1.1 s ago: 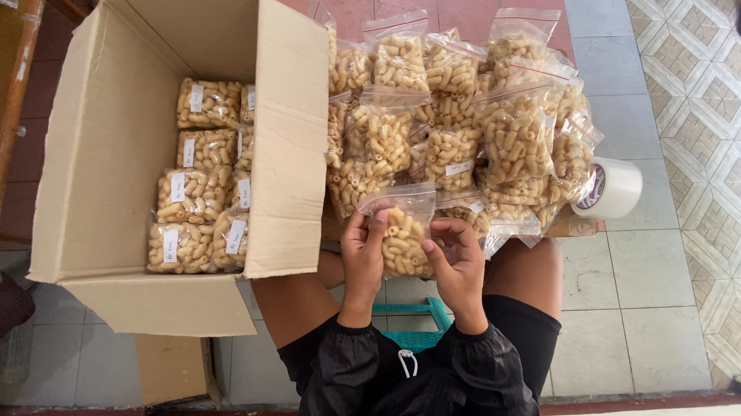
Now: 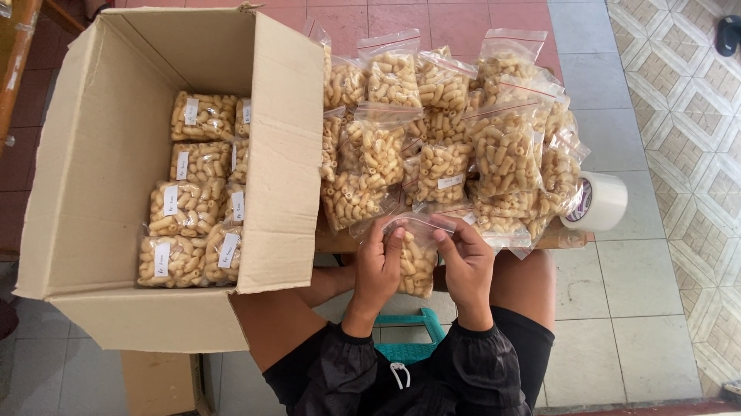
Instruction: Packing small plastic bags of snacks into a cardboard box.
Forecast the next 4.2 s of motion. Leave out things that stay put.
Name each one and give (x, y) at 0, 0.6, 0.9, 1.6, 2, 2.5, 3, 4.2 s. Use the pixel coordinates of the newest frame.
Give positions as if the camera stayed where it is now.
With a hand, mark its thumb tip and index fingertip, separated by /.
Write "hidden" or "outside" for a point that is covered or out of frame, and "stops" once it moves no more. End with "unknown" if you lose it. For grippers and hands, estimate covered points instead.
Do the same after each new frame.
clear zip bag of macaroni snacks: (416, 257) (419, 266) (415, 267) (406, 262) (405, 264) (398, 267) (399, 270) (395, 252)
left hand: (398, 230)/(403, 220) (400, 240)/(410, 229) (395, 242)/(407, 231) (386, 240)/(393, 228) (385, 242)/(391, 231) (372, 239)/(390, 235) (375, 244)/(397, 240) (374, 234)/(385, 232)
right hand: (437, 231)/(435, 219) (444, 234)/(441, 237) (440, 238)/(441, 234) (413, 247)/(421, 232) (425, 237)/(430, 227) (433, 234)/(428, 237) (437, 235)/(431, 237) (402, 245)/(420, 205)

